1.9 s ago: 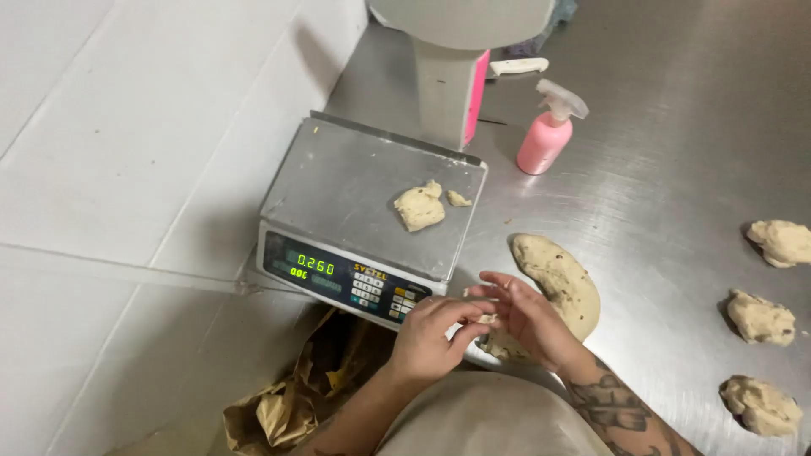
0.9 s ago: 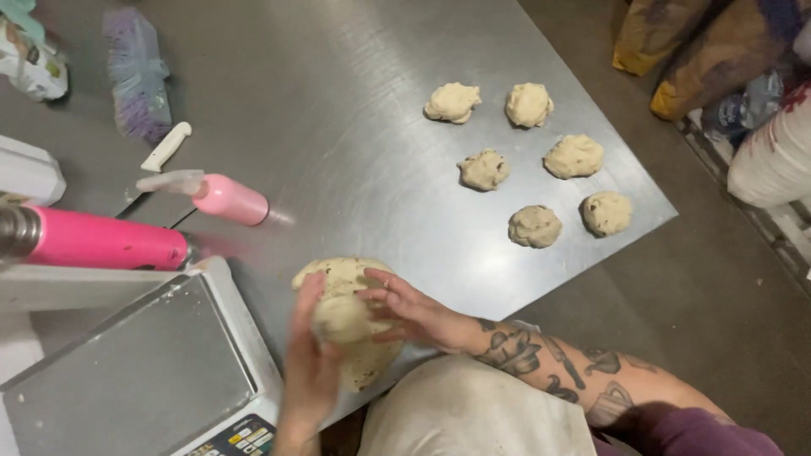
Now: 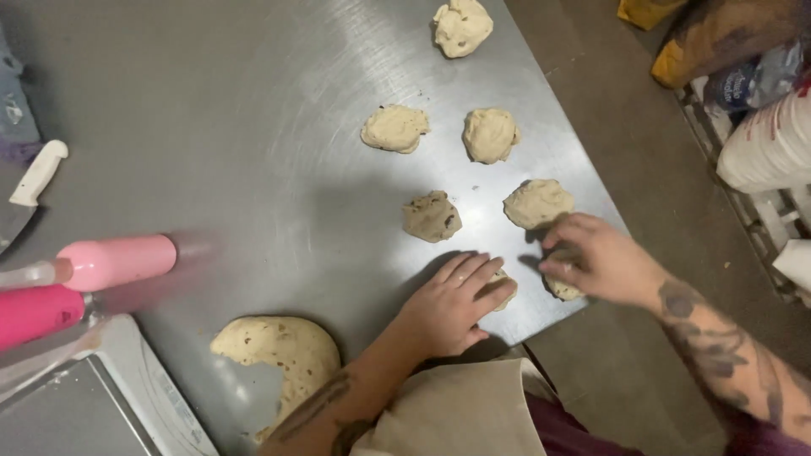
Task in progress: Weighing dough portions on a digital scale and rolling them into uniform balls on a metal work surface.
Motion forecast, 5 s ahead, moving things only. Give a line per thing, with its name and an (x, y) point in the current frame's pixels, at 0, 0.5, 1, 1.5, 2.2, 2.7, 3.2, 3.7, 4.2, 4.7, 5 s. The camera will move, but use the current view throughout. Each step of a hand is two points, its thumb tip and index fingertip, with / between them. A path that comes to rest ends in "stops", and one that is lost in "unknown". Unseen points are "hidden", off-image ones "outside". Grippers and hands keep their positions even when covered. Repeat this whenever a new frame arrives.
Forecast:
large curved dough log: (302, 355) (302, 355) (302, 355) (302, 355) (302, 355) (274, 346) (233, 374) (230, 373) (230, 371) (255, 354) (261, 350)
large dough portion: (394, 128) (394, 128) (394, 128) (445, 191) (434, 189) stops
large dough portion: (489, 134) (489, 134) (489, 134) (504, 144) stops
large dough portion: (431, 217) (431, 217) (469, 248) (458, 254) stops
large dough portion: (537, 203) (533, 202) (533, 210) (532, 220) stops
large dough portion: (494, 289) (489, 308) stops
large dough portion: hidden hidden hidden hidden hidden (260, 424) outside outside outside outside outside
left hand: (485, 335)/(513, 286) (501, 278)/(489, 247) (484, 255)/(481, 213) (444, 206)/(449, 169) outside/(216, 440) outside/(204, 415) outside/(189, 421) outside outside outside outside
right hand: (542, 271)/(543, 248) (524, 238)/(540, 178) (499, 209)/(520, 164) (497, 161)/(490, 118) (417, 376)/(407, 362) (285, 434)/(267, 401) outside/(180, 414) outside/(156, 451) outside outside/(211, 438) (228, 442)/(232, 424)

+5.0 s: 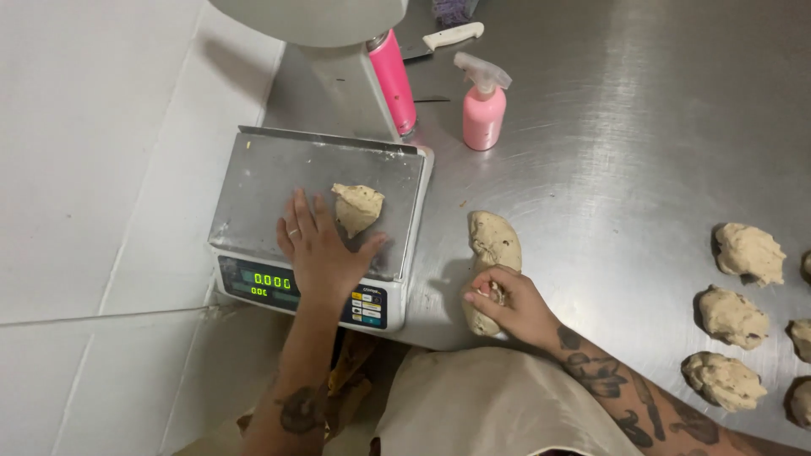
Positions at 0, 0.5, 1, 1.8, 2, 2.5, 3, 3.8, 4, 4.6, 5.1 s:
large curved dough log: (495, 260) (505, 270) (513, 293) (491, 275) (491, 275) (491, 275) (502, 300) (534, 359) (513, 362) (496, 349) (507, 341)
large dough portion: (357, 208) (357, 208) (357, 208) (674, 306) (801, 219) (755, 192) stops
small dough piece: hidden hidden hidden hidden hidden hidden hidden hidden hidden (434, 293) (342, 208)
left hand: (383, 239)/(317, 198) (562, 334)/(552, 292) (498, 262)/(503, 246) (679, 314)/(674, 272) outside/(810, 186) (773, 200)/(768, 168) (506, 221)/(481, 213) (541, 298)/(511, 316) (537, 305)/(506, 321) (469, 268)/(440, 297) (377, 228)/(373, 242)
right hand: (468, 297)/(474, 288) (579, 289)/(564, 286) (564, 336)/(564, 310) (732, 326)/(701, 327) outside/(803, 259) outside (780, 244)/(783, 223) (476, 326)/(466, 301) (465, 322)/(458, 298) (458, 317)/(460, 301) (506, 293)/(495, 281)

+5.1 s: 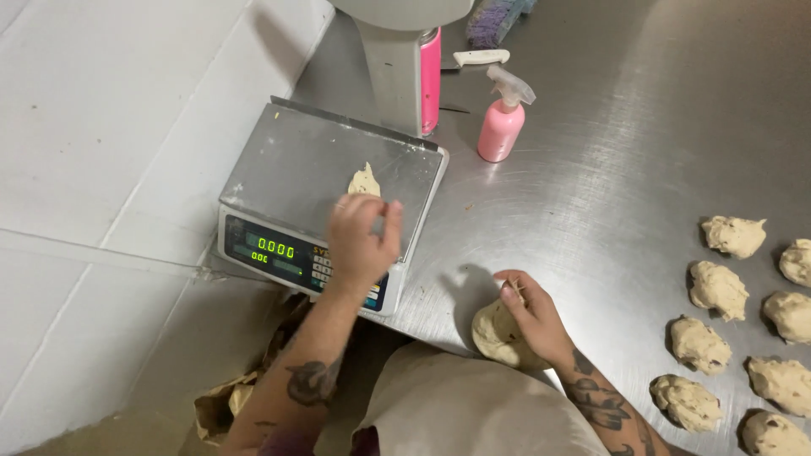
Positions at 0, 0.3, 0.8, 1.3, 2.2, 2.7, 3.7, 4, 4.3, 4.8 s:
large curved dough log: (501, 334) (516, 340) (525, 332) (521, 321) (525, 329) (522, 330) (525, 340) (513, 334) (513, 315) (531, 319)
small dough piece: (364, 185) (362, 191) (362, 191) (400, 209) outside (657, 209) stops
small round dough ball: hidden hidden hidden hidden hidden hidden (497, 274) (485, 253) (391, 191) (373, 185)
left hand: (398, 205)/(391, 218) (526, 311)/(530, 288) (535, 301)/(540, 282) (406, 219)/(400, 197) (550, 290)/(539, 267) (533, 298)/(515, 287) (533, 262)/(503, 273) (512, 238)/(485, 251) (417, 177)/(392, 194) (536, 291)/(543, 256)
right hand: (505, 289)/(495, 279) (531, 286)/(520, 280) (541, 312)/(548, 278) (571, 288)/(581, 270) outside (582, 301)/(592, 276) (478, 319)/(478, 280) (473, 302)/(478, 309) (486, 327)/(508, 334) (536, 275)/(548, 246)

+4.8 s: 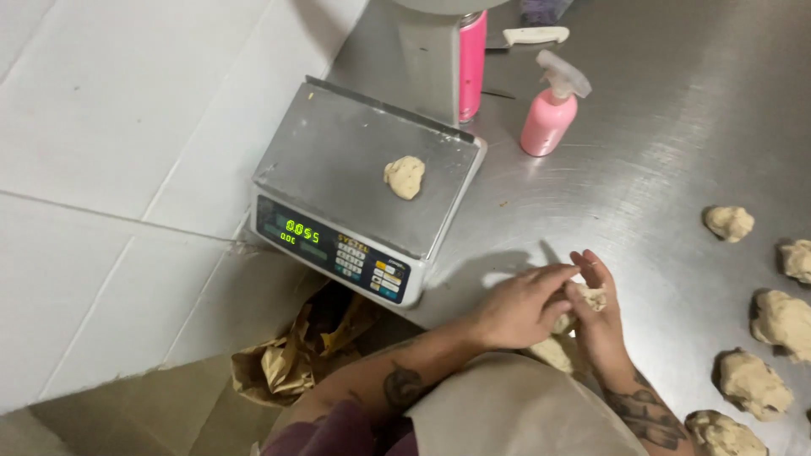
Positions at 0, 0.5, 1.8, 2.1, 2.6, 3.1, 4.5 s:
large curved dough log: (560, 336) (555, 340) (732, 360) stops
small round dough ball: (404, 176) (404, 176) (677, 314) (727, 296) (666, 339) (627, 353) (669, 364)
left hand: (568, 307)/(582, 271) (571, 307)/(569, 300) (644, 221)/(649, 189) (690, 260)/(720, 328) (661, 232)/(694, 295) (625, 277)/(735, 271) (631, 291)/(735, 299)
right hand: (572, 287)/(590, 256) (578, 286)/(580, 267) (663, 292)/(656, 283) (724, 273)/(706, 275) (623, 393)/(622, 374) (572, 348)/(606, 322) (649, 338)/(641, 329)

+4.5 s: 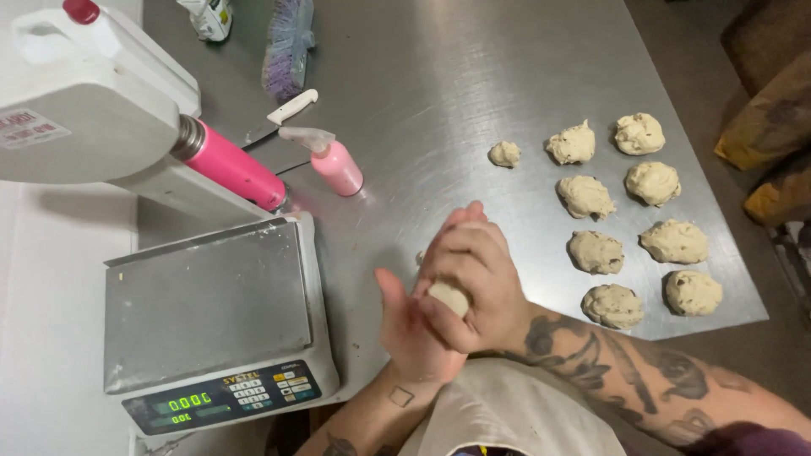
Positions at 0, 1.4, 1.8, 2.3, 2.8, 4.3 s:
large curved dough log: (478, 266) (478, 266) (478, 266) (451, 291) (438, 321) (401, 331)
small round dough ball: (447, 299) (495, 299) (524, 184) (513, 180) stops
left hand: (378, 271)/(455, 222) (444, 251)/(469, 205) (431, 272)/(428, 255) (453, 249)/(428, 227) (448, 282)/(435, 299) (320, 271)/(313, 297)
right hand: (423, 291)/(420, 286) (500, 273)/(480, 276) (508, 192)/(529, 159) (503, 317)/(504, 300) (445, 350)/(433, 287) (383, 325)/(397, 303)

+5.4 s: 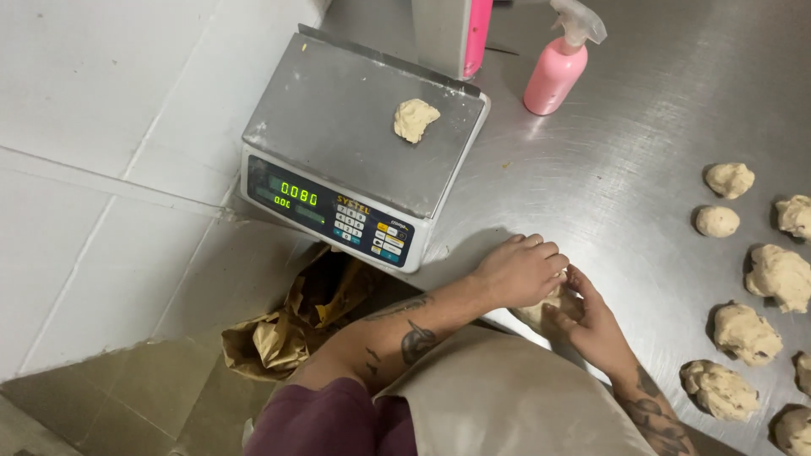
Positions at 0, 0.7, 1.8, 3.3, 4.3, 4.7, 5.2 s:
large curved dough log: (545, 308) (531, 292) (534, 305) (536, 311) (543, 295) (547, 294) (540, 285)
small dough piece: (414, 119) (418, 124) (696, 255) (700, 263) stops
small dough piece: hidden hidden hidden (568, 246) (403, 138) (403, 138) (415, 144)
left hand: (562, 275)/(557, 266) (428, 127)/(416, 113) (563, 268)/(562, 251) (614, 246)/(566, 258) (565, 268)/(569, 234) (555, 275)/(552, 245) (423, 156)/(425, 141)
right hand: (552, 309)/(567, 266) (573, 320)/(589, 286) (685, 250)/(704, 249) (495, 270)/(499, 252) (555, 251)/(555, 237) (559, 269)/(546, 270) (575, 263)/(580, 236)

